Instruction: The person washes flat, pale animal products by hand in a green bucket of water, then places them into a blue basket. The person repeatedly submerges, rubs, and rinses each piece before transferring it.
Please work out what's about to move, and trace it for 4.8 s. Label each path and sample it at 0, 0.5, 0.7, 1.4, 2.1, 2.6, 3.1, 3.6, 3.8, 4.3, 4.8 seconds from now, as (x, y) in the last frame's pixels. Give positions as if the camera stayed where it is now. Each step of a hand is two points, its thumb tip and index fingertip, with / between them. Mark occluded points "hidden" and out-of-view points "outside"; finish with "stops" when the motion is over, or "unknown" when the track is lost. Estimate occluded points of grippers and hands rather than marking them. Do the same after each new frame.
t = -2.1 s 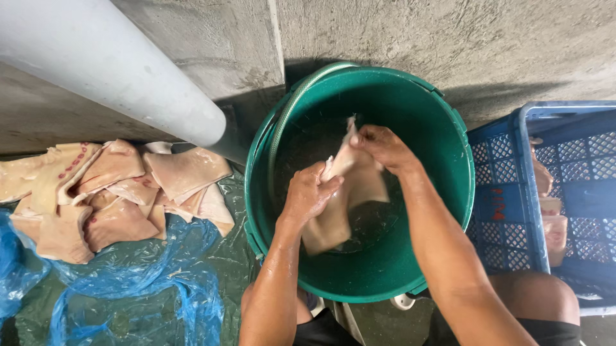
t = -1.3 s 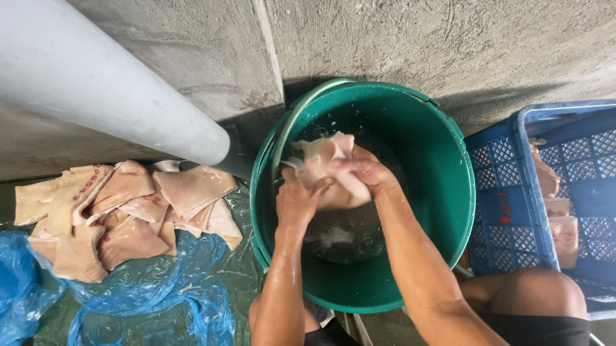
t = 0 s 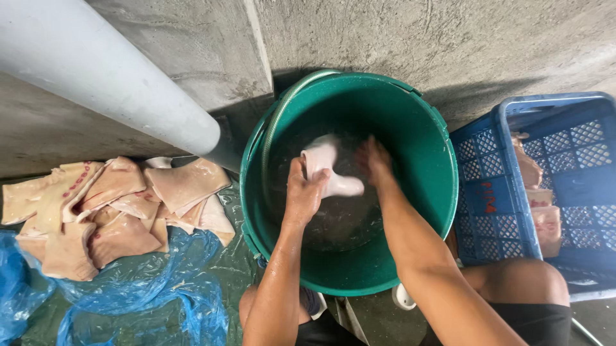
pale pork skin piece: (327, 169) (301, 160) (297, 167) (301, 153) (337, 185) (311, 166) (349, 173) (376, 187) (380, 195) (405, 213) (600, 210)
left hand: (326, 171)/(314, 162) (301, 170)/(273, 160) (296, 170)/(282, 162) (298, 171)/(283, 163) (322, 186)/(321, 178) (343, 183)/(331, 168) (314, 166)/(315, 152) (357, 196)/(358, 186) (365, 196)/(364, 186) (417, 230)/(405, 205) (552, 201)/(556, 188)
right hand: (373, 140)/(370, 143) (319, 160)/(315, 149) (310, 168)/(315, 146) (319, 153)/(310, 149) (345, 175)/(333, 184) (326, 207)/(329, 180) (362, 165)/(350, 163) (394, 180)/(385, 164) (399, 197)/(408, 170) (439, 225)/(436, 203) outside

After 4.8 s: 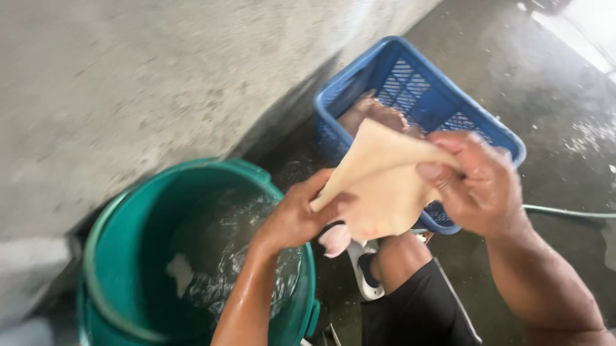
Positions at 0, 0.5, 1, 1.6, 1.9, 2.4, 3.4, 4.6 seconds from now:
pale pork skin piece: (383, 183) (431, 118) (394, 113) (368, 111) stops
pork skin piece with faint red stamp: hidden hidden hidden hidden hidden hidden (218, 239) (171, 293)
left hand: (343, 204)/(346, 182) (398, 126)/(400, 123) (374, 125)/(363, 96) (376, 128)/(358, 94) (322, 161)/(294, 122) (195, 295)/(147, 277) (192, 313)/(142, 302) (150, 317)/(159, 303)
right hand: (424, 165)/(431, 146) (464, 114)/(477, 101) (417, 118)/(428, 100) (385, 116)/(402, 86) (328, 152)/(341, 108) (220, 263)/(206, 219) (217, 249)/(217, 235) (200, 260)/(195, 238)

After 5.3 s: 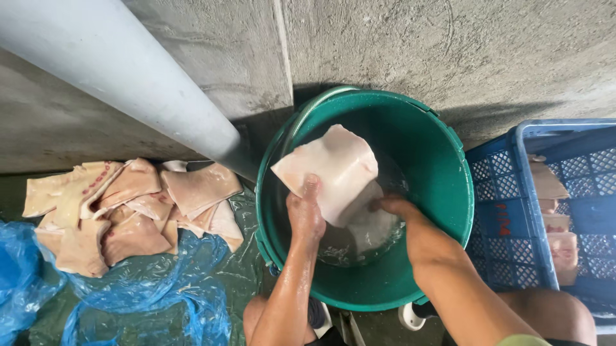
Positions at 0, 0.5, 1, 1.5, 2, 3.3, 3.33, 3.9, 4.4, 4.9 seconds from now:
pork skin piece with faint red stamp: (329, 171) (331, 181) (325, 189) (332, 182) (349, 208) (348, 174) (347, 177) (337, 190) (313, 177) (334, 194)
left hand: (314, 176)/(314, 172) (326, 174)/(327, 171) (328, 183)/(331, 193) (323, 173)/(331, 177) (341, 194)/(336, 201) (333, 177)/(330, 170) (334, 177)/(331, 171) (312, 177)/(317, 170) (309, 205)/(306, 185) (320, 194)/(322, 191)
right hand: (369, 206)/(374, 200) (338, 164)/(330, 162) (356, 199)/(354, 202) (331, 175)/(330, 170) (376, 184)/(373, 189) (378, 150)/(379, 150) (380, 148)/(386, 149) (359, 173)/(348, 177) (325, 145)/(326, 143) (374, 179)/(366, 182)

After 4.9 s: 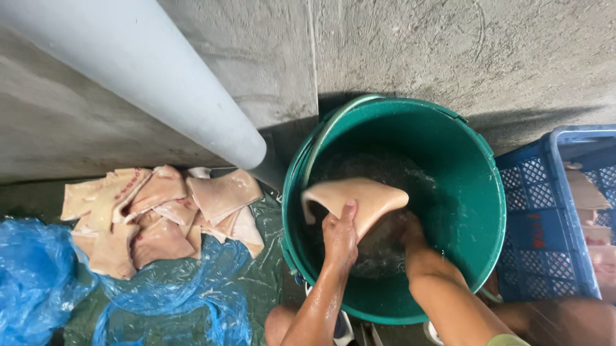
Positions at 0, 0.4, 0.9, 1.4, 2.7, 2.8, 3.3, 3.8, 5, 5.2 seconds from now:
pork skin piece with faint red stamp: (356, 200) (341, 181) (366, 196) (385, 180) (304, 167) (306, 173) stops
rectangular pale pork skin piece: hidden hidden hidden hidden hidden hidden (368, 214) (399, 208) (402, 178) (401, 180)
left hand: (347, 200)/(349, 198) (331, 191)/(346, 185) (337, 191)/(350, 185) (378, 223)/(383, 218) (311, 186)/(303, 183) (334, 190)/(327, 180) (347, 200)/(343, 192) (382, 192)/(381, 184) (396, 197)/(392, 179) (391, 208)/(390, 198)
right hand: (396, 185)/(387, 189) (375, 172)/(367, 168) (370, 190)/(361, 183) (428, 155)/(406, 146) (365, 214)/(375, 214) (363, 226)/(371, 230) (371, 192)/(373, 195) (438, 206)/(423, 190) (417, 152)/(407, 154) (440, 127)/(431, 127)

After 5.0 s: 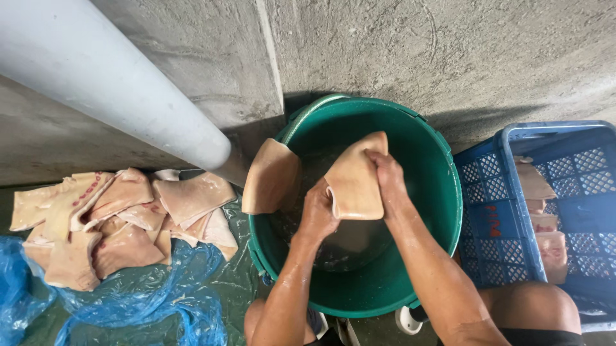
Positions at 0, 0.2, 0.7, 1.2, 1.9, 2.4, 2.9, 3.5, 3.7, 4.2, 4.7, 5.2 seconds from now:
rectangular pale pork skin piece: (357, 179) (357, 181) (367, 150) (331, 202) (329, 208) (352, 216) (344, 212) (352, 224) (345, 174) (332, 210) (336, 204) (367, 217)
left hand: (351, 198)/(348, 180) (347, 208)/(347, 199) (316, 186)/(309, 172) (322, 210)/(301, 203) (331, 211)/(321, 212) (337, 204)/(343, 207) (322, 207)/(309, 213) (327, 194)/(308, 203) (340, 178)/(316, 165) (349, 209)/(343, 195) (346, 218)/(350, 214) (356, 209)/(355, 207)
right hand: (370, 153)/(363, 156) (391, 129)/(384, 129) (362, 167)/(358, 154) (343, 213)/(343, 213) (341, 212)/(346, 207) (333, 213)/(327, 206) (353, 212)/(347, 209) (346, 204)/(341, 189) (361, 165)/(358, 147) (324, 176)/(326, 150) (275, 182)/(276, 169) (331, 140)/(321, 116)

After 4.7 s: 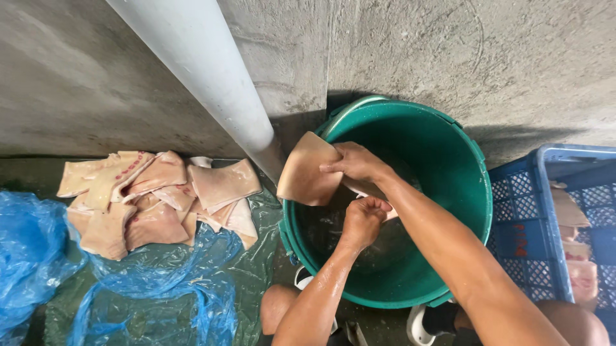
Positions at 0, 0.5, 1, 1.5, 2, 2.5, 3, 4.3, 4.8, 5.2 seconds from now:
pork skin piece with faint red stamp: (310, 170) (345, 161) (468, 233) (406, 203) (405, 210) (465, 245) outside (550, 249) (551, 240) (551, 240)
rectangular pale pork skin piece: (375, 200) (404, 216) (350, 167) (362, 197) (375, 190) (451, 219) outside (533, 210) (530, 205) (530, 205)
left hand: (384, 214)/(388, 211) (394, 207)/(394, 206) (347, 178)/(346, 170) (383, 207)/(375, 177) (395, 219)/(395, 197) (440, 271)/(447, 184) outside (540, 268)/(549, 244) (596, 243)/(613, 196) (535, 193)/(530, 132)
right hand: (322, 170)/(323, 159) (406, 126)/(399, 103) (540, 210)/(534, 180) (442, 184)/(439, 176) (425, 228)/(431, 180) (498, 266)/(492, 231) outside (541, 264)/(571, 257) (580, 247)/outside (522, 197)/(563, 150)

